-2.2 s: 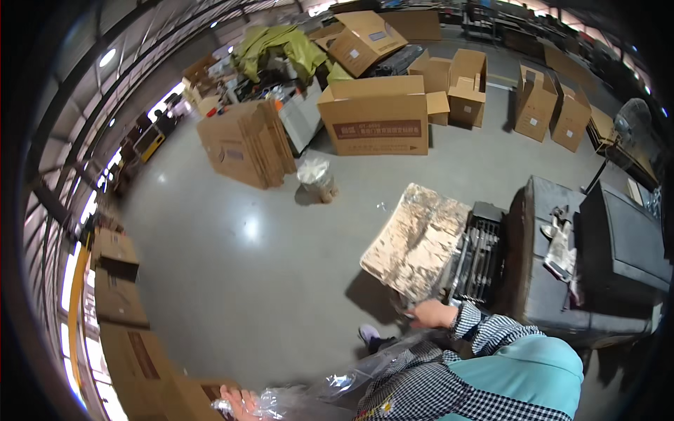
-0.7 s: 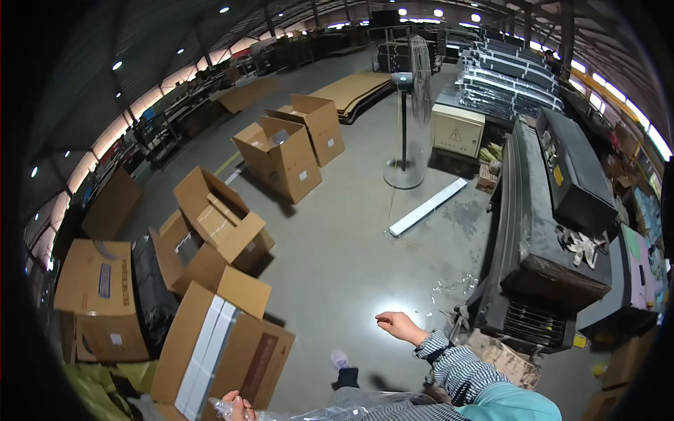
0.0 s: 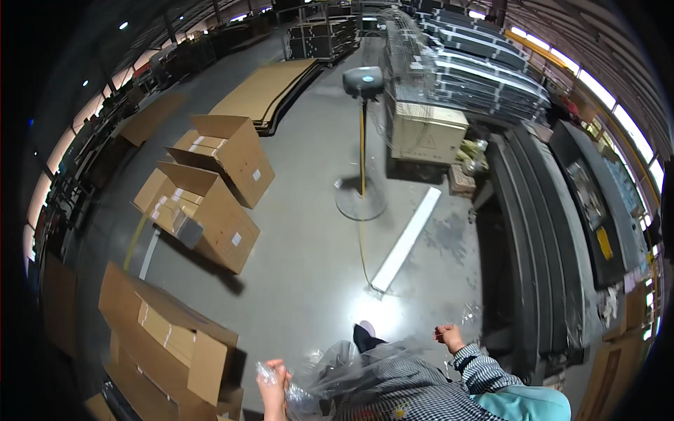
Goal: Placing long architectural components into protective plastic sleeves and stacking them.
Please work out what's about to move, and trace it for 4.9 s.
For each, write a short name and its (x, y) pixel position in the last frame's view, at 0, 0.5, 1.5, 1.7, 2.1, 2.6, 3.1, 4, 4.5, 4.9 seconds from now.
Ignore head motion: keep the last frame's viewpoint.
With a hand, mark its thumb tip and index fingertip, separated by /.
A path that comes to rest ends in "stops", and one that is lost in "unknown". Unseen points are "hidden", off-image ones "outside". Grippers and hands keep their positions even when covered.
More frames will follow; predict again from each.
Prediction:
bunch of clear plastic sleeves: (332, 379) (302, 281) (300, 247) (300, 244) (290, 262) (284, 303) (267, 293) (343, 288) outside outside
black pedestal fan: (364, 121) (364, 121) (391, 113) (391, 119) (377, 132) stops
bundle of long white strips: (408, 239) (408, 239) (408, 239) (408, 239) (408, 239) (408, 239) (393, 224) (412, 373) hidden hidden
left hand: (285, 365)/(280, 361) (285, 309)/(285, 309) (311, 253)/(309, 253) (312, 252)/(311, 251) (305, 265)/(303, 264) (306, 308)/(304, 305) (307, 293)/(306, 287) (383, 356)/(401, 339) unknown
right hand: (438, 323)/(435, 328) (383, 174)/(378, 178) (364, 159)/(367, 158) (367, 164)/(369, 161) (367, 170)/(374, 165) (386, 278)/(407, 283) (378, 262)/(393, 266) (416, 377)/(410, 359) outside unknown

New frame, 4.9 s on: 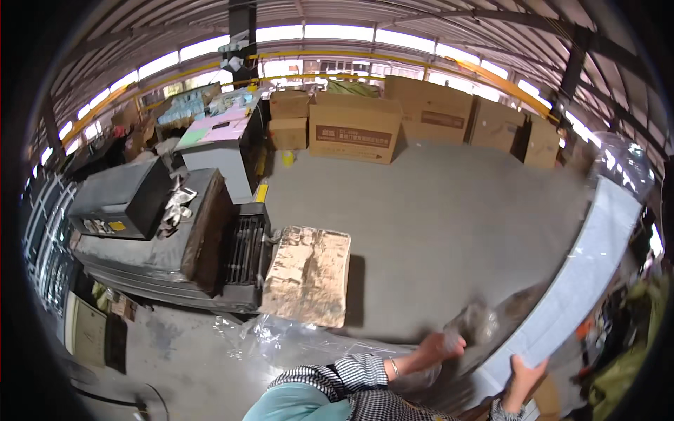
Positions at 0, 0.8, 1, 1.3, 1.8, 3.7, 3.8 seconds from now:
bunch of clear plastic sleeves: (316, 345) (387, 185) (364, 146) (323, 116) (246, 110) (87, 179) (86, 179)
bundle of long white strips: (574, 284) (422, 54) (355, 51) (294, 63) (212, 75) (64, 205) (64, 205)
left hand: (458, 353)/(462, 343) (437, 169)/(429, 162) (389, 128)/(379, 123) (331, 100)/(323, 101) (245, 100)/(227, 103) (79, 186)/(78, 195) (77, 187)/(76, 196)
right hand: (516, 360)/(542, 344) (442, 119)/(445, 111) (394, 90)/(391, 86) (353, 116)/(346, 106) (250, 104)/(244, 102) (84, 208)/(80, 205) (84, 208)/(80, 205)

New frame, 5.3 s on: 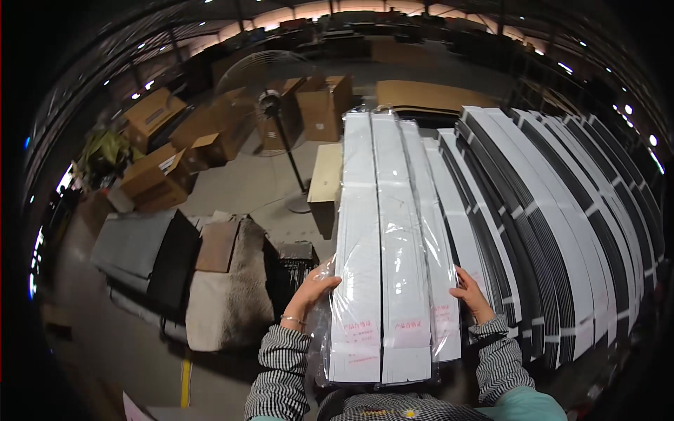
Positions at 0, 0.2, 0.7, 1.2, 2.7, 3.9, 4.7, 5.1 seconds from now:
bunch of clear plastic sleeves: (319, 342) (326, 358) (318, 396) outside outside outside outside outside
bundle of long white strips: (359, 232) (360, 239) (360, 251) stops
stool with wrapped cream cushion: outside outside outside outside outside outside (230, 351) (246, 269)
left hand: (339, 280)/(338, 258) (344, 278)/(341, 263) (304, 349)/(301, 343) (348, 409)/(349, 402) outside outside outside outside
right hand: (449, 289)/(451, 263) (457, 280)/(455, 258) (464, 293)/(468, 280) (479, 311)/(480, 303) outside outside (283, 380)/(277, 357) (288, 294)/(290, 281)

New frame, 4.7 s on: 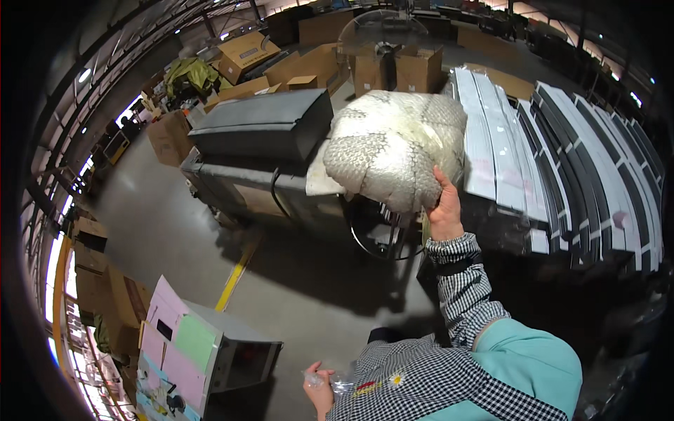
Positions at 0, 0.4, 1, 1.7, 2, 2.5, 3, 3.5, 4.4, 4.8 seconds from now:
bunch of clear plastic sleeves: (339, 384) (329, 330) (348, 289) (442, 303) (565, 285) (594, 312) (599, 334) (603, 336) (591, 330) (586, 314)
stool with wrapped cream cushion: (392, 149) (391, 122) (419, 115) (425, 118) stops
bundle of long white strips: (590, 158) (590, 158) (590, 158) (590, 158) (588, 174) (617, 228) (617, 228) (617, 228) (620, 229) (611, 214)
left hand: (325, 372)/(320, 364) (311, 319)/(310, 314) (340, 274)/(340, 269) (469, 297)/(469, 292) (568, 240)/(562, 234) (606, 274)/(606, 266) (605, 318)/(600, 314) (599, 315)/(593, 326) (598, 310)/(593, 314) (595, 272)/(596, 271)
right hand: (434, 168)/(426, 161) (424, 143)/(422, 142) (421, 152)/(421, 153) (606, 232)/(615, 218) (598, 236)/(608, 212) (592, 320)/(594, 309) (613, 318)/(612, 317) (619, 317)/(616, 321) (615, 305)/(613, 307) (611, 274)/(611, 272)

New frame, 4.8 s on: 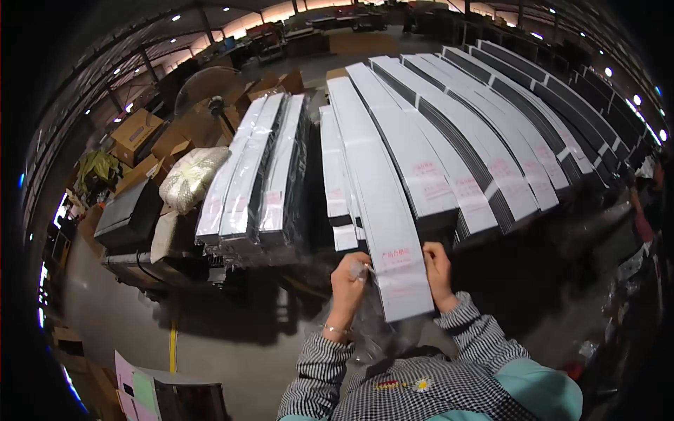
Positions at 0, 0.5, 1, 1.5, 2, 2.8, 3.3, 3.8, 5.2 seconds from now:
bunch of clear plastic sleeves: (371, 321) (373, 326) (366, 340) (358, 362) (255, 396) (230, 322) (238, 290) (276, 327) (380, 361)
bundle of long white strips: (377, 184) (377, 190) (351, 216) (360, 321) (348, 320) (286, 167) (273, 164) stops
bundle of long white strips: hidden hidden hidden (366, 153) (366, 153) (366, 153) (366, 153) (372, 157) (371, 207)
left hand: (364, 267)/(366, 266) (374, 275)/(374, 288) (346, 309)/(347, 298) (333, 329)/(328, 315) (205, 361)/(201, 349) (197, 302)/(192, 297) (217, 276)/(211, 269) (257, 289)/(253, 277) (366, 357)/(367, 350)
right hand: (425, 255)/(424, 252) (419, 268)/(420, 275) (388, 293)/(380, 284) (379, 303)/(380, 301) (364, 347)/(364, 328) (285, 138)/(292, 143) (272, 162)/(277, 151) (369, 235)/(385, 206) (425, 352)/(429, 351)

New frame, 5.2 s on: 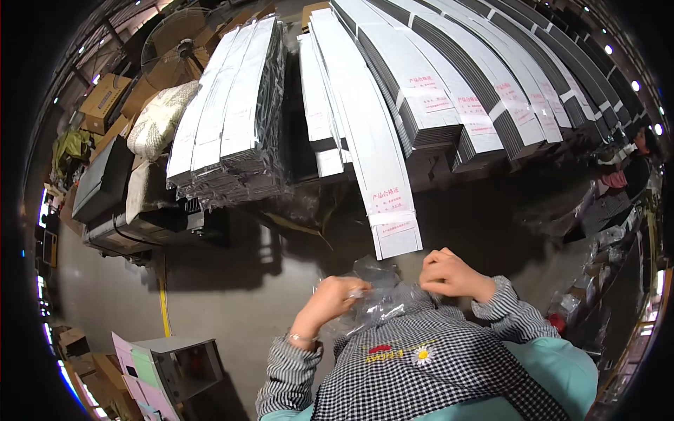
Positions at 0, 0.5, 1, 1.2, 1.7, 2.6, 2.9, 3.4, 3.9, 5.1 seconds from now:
bunch of clear plastic sleeves: (379, 300) (399, 284) (391, 265) (379, 258) (361, 254) (304, 289) (297, 272) (209, 331) (225, 281) (231, 250)
bundle of long white strips: (363, 121) (373, 122) (363, 114) (361, 110) (360, 115) (350, 243) (323, 251) (228, 132) (195, 118) (148, 124)
left hand: (364, 296)/(363, 287) (376, 269)/(377, 263) (367, 234)/(369, 230) (359, 197)/(359, 193) (359, 195)/(360, 202) (328, 257)/(321, 229) (298, 252)/(297, 237) (133, 282)/(125, 255) (205, 263)/(204, 258) (202, 241)/(207, 219)
right hand: (429, 288)/(433, 288) (442, 242)/(440, 245) (423, 207)/(421, 202) (414, 182)/(412, 180) (413, 179)/(414, 195) (375, 223)/(374, 223) (363, 219)/(367, 203) (298, 265)/(296, 244) (211, 63)/(214, 71) (359, 157)/(368, 126)

